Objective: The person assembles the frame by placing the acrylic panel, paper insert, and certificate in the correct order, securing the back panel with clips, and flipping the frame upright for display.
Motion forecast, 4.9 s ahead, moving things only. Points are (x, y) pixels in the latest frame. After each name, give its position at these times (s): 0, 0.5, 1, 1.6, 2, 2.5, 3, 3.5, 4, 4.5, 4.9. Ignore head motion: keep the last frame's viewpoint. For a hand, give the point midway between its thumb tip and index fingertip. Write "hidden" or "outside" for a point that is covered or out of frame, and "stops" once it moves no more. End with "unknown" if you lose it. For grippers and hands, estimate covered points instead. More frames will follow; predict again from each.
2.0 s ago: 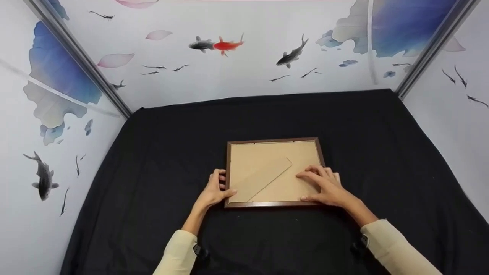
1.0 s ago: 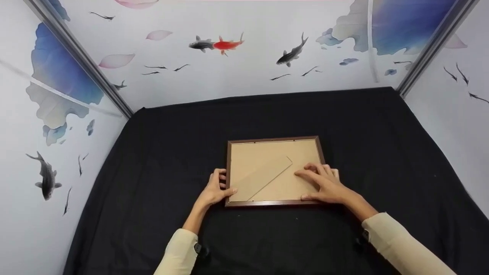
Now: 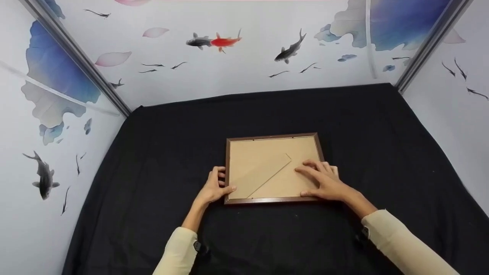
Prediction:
right hand: (301, 182) (300, 181) (301, 179) (287, 179) (261, 189) (253, 190) (251, 187) stops

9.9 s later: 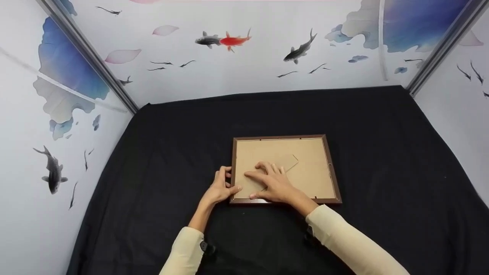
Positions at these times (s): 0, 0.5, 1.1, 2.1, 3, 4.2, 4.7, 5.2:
right hand: (251, 185) (251, 185) (251, 185) (318, 156) (330, 166) stops

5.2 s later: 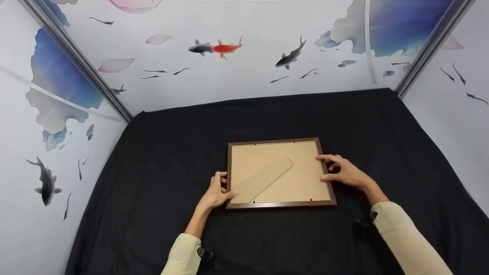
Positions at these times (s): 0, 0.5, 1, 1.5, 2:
right hand: (323, 169) (331, 183) stops

